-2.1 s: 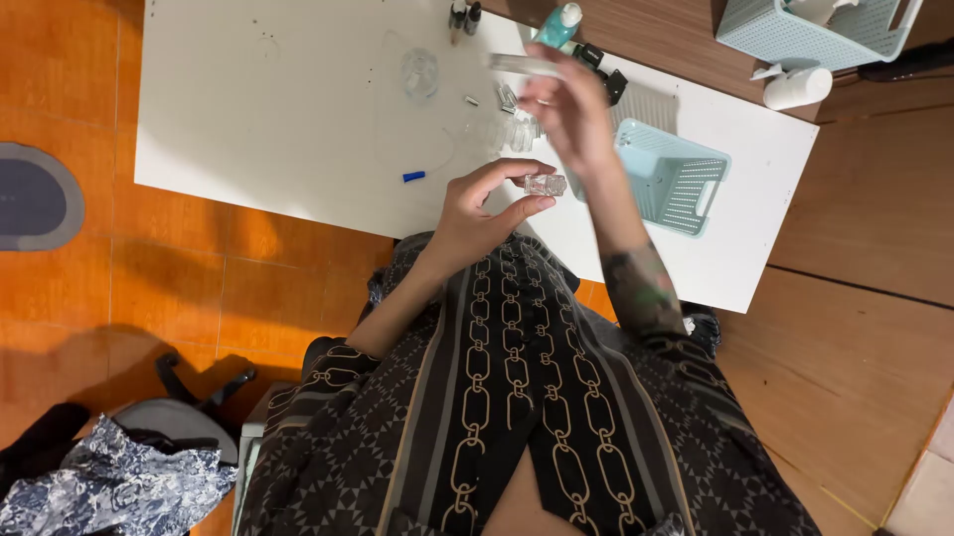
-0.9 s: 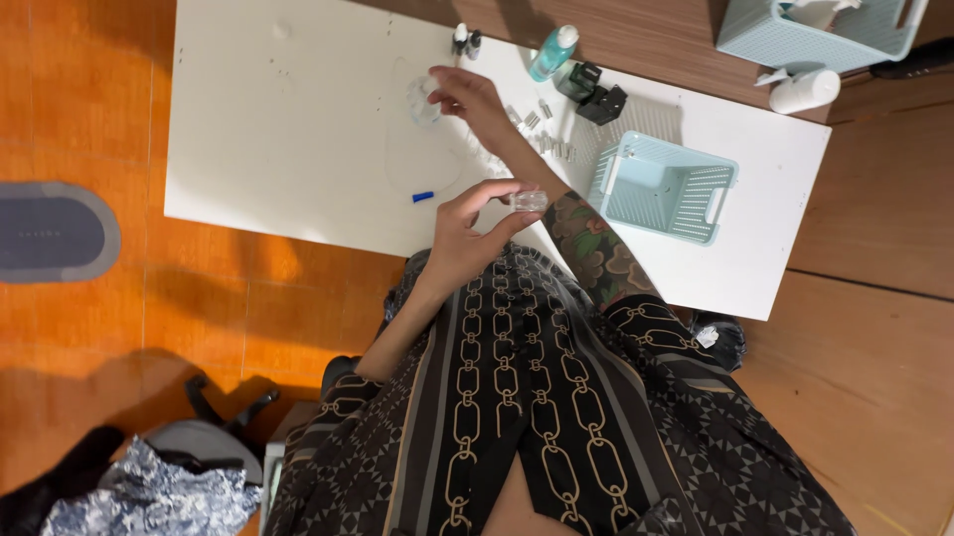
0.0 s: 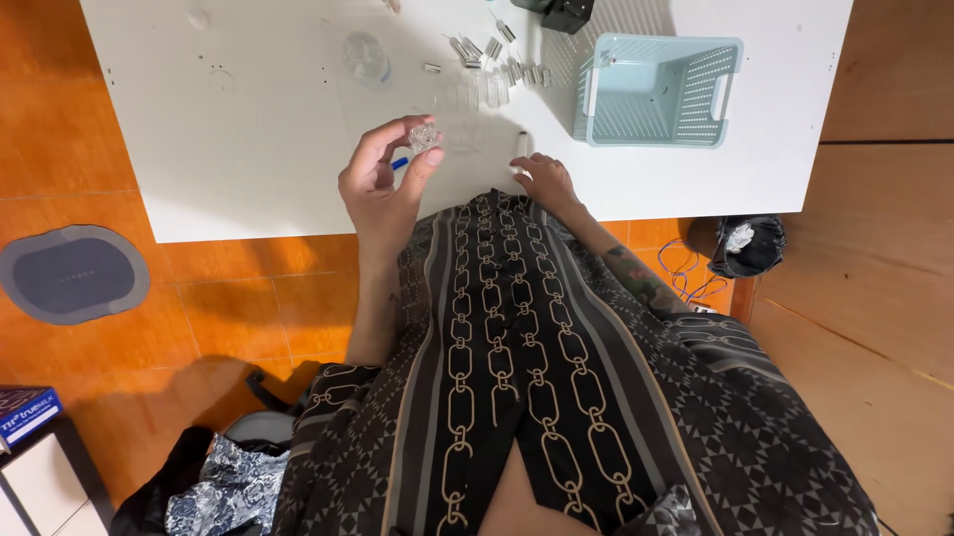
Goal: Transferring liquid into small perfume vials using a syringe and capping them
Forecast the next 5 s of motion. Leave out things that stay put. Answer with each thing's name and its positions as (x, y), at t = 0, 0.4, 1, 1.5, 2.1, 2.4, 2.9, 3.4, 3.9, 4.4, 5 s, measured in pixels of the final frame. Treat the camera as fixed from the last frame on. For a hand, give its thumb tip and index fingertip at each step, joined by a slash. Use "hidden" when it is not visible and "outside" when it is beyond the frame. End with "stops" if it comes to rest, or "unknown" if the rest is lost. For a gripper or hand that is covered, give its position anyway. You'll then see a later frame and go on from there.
small clear glass vial: (425, 138) (437, 144) (462, 141) (478, 156) (483, 154) (511, 154) (523, 163) (530, 168) (537, 179) (539, 180) (543, 185)
silver spray cap with dip tube: (544, 74) (544, 74) (550, 81) (557, 101) (566, 119) (650, 178) (551, 383) hidden hidden hidden hidden
left hand: (441, 149)/(420, 122) (454, 156)/(429, 126) (477, 158)/(452, 128) (492, 171)/(476, 141) (494, 174)/(477, 139) (520, 170)/(513, 132) (536, 181)/(524, 142) (542, 187)/(536, 151) (553, 193)/(553, 161) stops
right hand: (513, 176)/(512, 162) (536, 95)/(541, 67) (534, 95)/(548, 80) (544, 109)/(549, 104) (554, 112)/(551, 94) (654, 115)/(648, 100) (620, 160)/(607, 130) (557, 190)/(541, 165) (555, 197)/(552, 180) (551, 218)/(545, 181) (578, 209)/(555, 177)

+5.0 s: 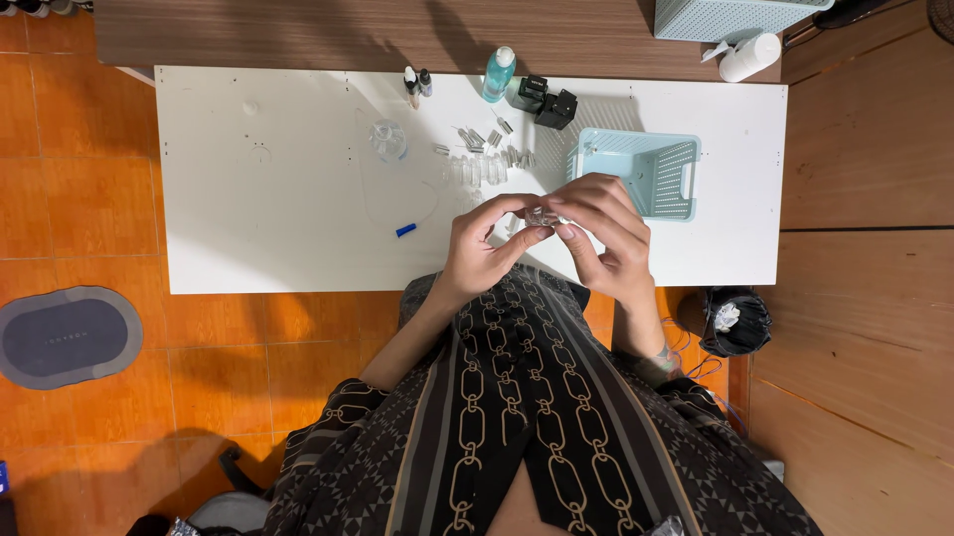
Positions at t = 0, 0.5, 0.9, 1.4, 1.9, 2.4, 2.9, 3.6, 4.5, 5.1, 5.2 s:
small clear glass vial: (538, 216) (538, 215) (534, 210) (539, 213) (546, 217) (543, 213) (551, 201) (631, 170) (599, 160) stops
silver spray cap with dip tube: (553, 217) (551, 217) (551, 210) (557, 212) (565, 216) (562, 212) (566, 185) (651, 171) (607, 160) (599, 166) (597, 162)
left hand: (548, 229)/(545, 200) (552, 226)/(546, 202) (553, 224)/(547, 199) (553, 225)/(547, 200) (559, 230)/(552, 203) (558, 224)/(548, 201) (560, 214)/(549, 189) (518, 201)/(498, 150) (406, 210)/(390, 190) (416, 223)/(400, 198) (419, 223)/(403, 200)
right hand: (567, 221)/(548, 196) (549, 219)/(545, 206) (547, 213)/(550, 196) (552, 214)/(558, 196) (557, 223)/(556, 189) (557, 214)/(557, 199) (596, 209)/(602, 148) (629, 180)/(636, 165) (593, 164)/(607, 146) (591, 168)/(594, 165) (589, 166)/(593, 161)

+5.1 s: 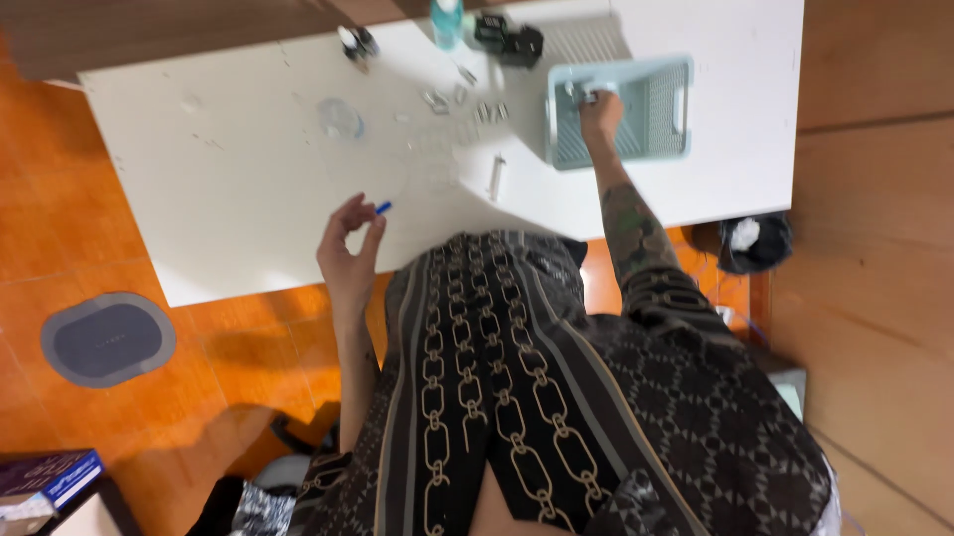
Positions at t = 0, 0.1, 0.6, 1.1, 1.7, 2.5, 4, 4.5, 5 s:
clear plastic syringe: (496, 177) (496, 177) (496, 177) (496, 177) (496, 177) (507, 196) (529, 172) (520, 197) (507, 210)
clear tube with blue adapter: (408, 180) (408, 180) (408, 180) (408, 180) (408, 180) (398, 182) (373, 214) (391, 229) (406, 231)
left hand: (384, 219)/(360, 196) (386, 219)/(364, 197) (390, 217)/(369, 195) (387, 215)/(369, 195) (416, 196)/(409, 189) (408, 168)/(403, 173) (414, 184)/(421, 174) (435, 193)/(443, 187) (459, 199)/(456, 192)
right hand: (585, 101)/(587, 96) (582, 99)/(586, 92) (581, 97)/(582, 90) (615, 90)/(622, 71) (488, 195)/(499, 175) (515, 208)/(514, 185) (557, 185)/(545, 156) (546, 195)/(536, 172) (536, 199)/(523, 182)

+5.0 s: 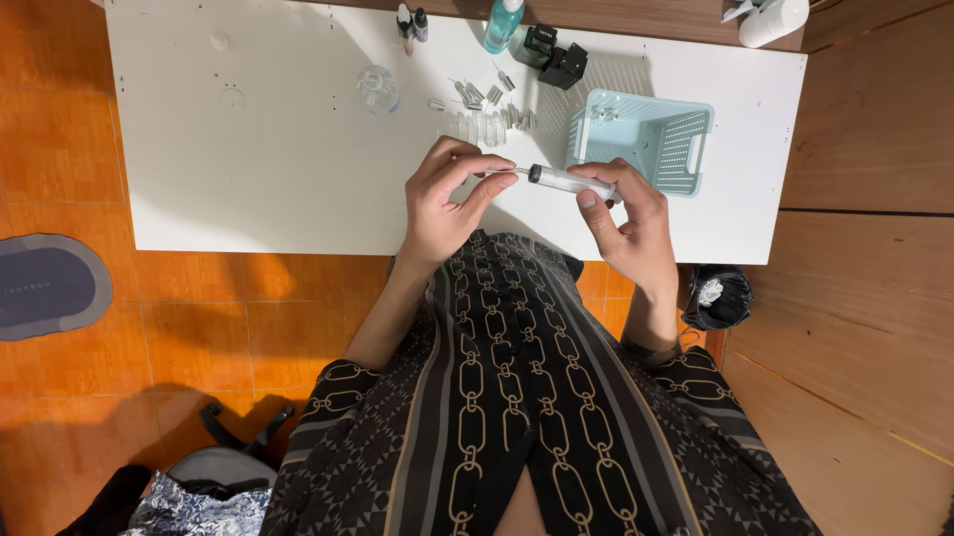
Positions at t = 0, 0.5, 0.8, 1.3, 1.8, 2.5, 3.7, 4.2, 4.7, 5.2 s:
clear plastic syringe: (571, 182) (586, 193) (597, 198) (609, 198) (622, 173) (663, 144) (652, 173) (650, 177) (644, 181) (633, 193)
clear tube with blue adapter: (484, 173) (498, 184) (512, 188) (527, 187) (528, 140) (547, 104) (542, 114) (543, 107) (539, 114) (527, 139)
left hand: (511, 171)/(511, 162) (516, 175)/(522, 171) (521, 182)/(527, 178) (531, 182)/(540, 180) (533, 182)/(521, 119) (520, 159)/(500, 136) (516, 160)/(505, 133) (509, 158)/(510, 121) (507, 162)/(507, 127) (506, 171)/(484, 122)
right hand: (584, 186)/(574, 168) (589, 196)/(585, 184) (585, 205)/(584, 188) (590, 204)/(588, 187) (606, 170)/(609, 152) (681, 150)/(673, 137) (665, 181)/(657, 160) (663, 180)/(655, 163) (657, 186)/(649, 168) (648, 201)/(640, 187)

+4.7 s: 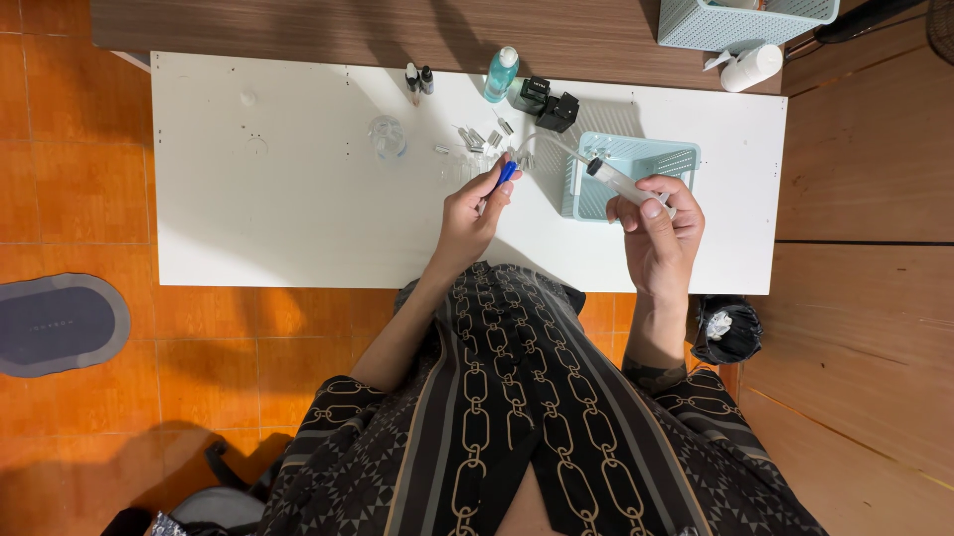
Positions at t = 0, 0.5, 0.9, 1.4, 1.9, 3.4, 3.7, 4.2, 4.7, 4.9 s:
clear plastic syringe: (626, 186) (615, 198) (561, 215) (543, 203) (538, 204) stops
clear tube with blue adapter: (535, 137) (524, 160) (471, 181) (460, 181) (455, 173) stops
left hand: (510, 187)/(509, 156) (509, 194)/(488, 152) (535, 227)/(540, 189) (522, 208)/(527, 170) (517, 207)/(521, 167) (506, 200)/(516, 178) stops
right hand: (647, 203)/(639, 189) (640, 217)/(632, 206) (581, 235)/(570, 220) (588, 220)/(591, 209) (573, 224)/(587, 221) (581, 228)/(594, 229) (585, 228)/(598, 228) (590, 228)/(602, 230) (594, 239)/(608, 240) (595, 240)/(610, 243)

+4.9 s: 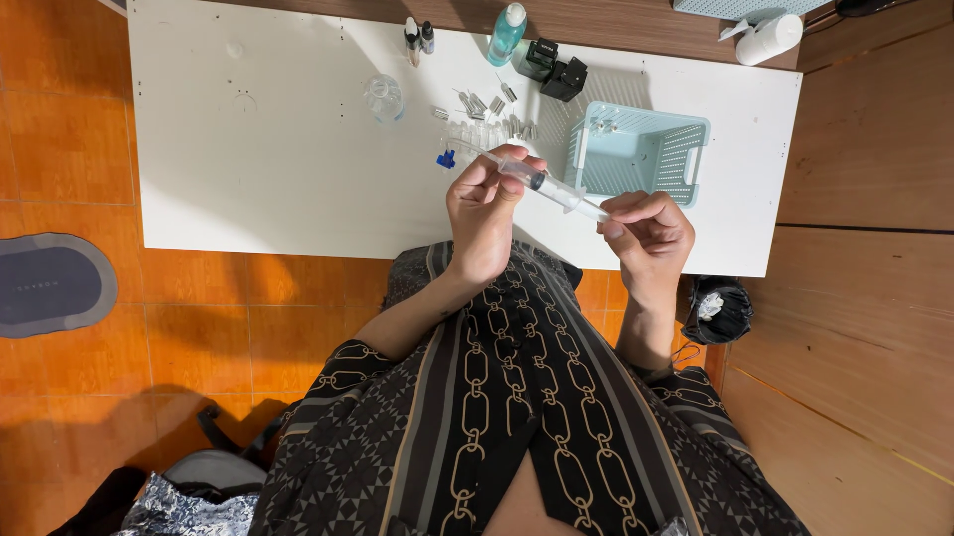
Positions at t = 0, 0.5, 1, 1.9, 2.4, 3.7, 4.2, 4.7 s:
clear plastic syringe: (543, 183) (538, 180) (535, 179) (529, 179) (528, 178) (516, 175) (522, 184) (526, 190)
clear tube with blue adapter: (458, 143) (456, 140) (453, 139) (447, 138) (444, 136) (436, 129) (469, 120) (489, 122)
left hand: (512, 180)/(525, 153) (508, 178)/(519, 151) (504, 174)/(516, 152) (493, 174)/(506, 150) (491, 172)/(504, 148) (488, 172)/(500, 136) (516, 175)/(532, 131) (535, 175)/(539, 151)
right hand: (604, 221)/(619, 224) (607, 221)/(622, 223) (605, 222)/(619, 224) (606, 224)/(621, 226) (605, 226)/(621, 228) (592, 230)/(601, 228) (526, 251)/(543, 194) (517, 234)/(530, 203)

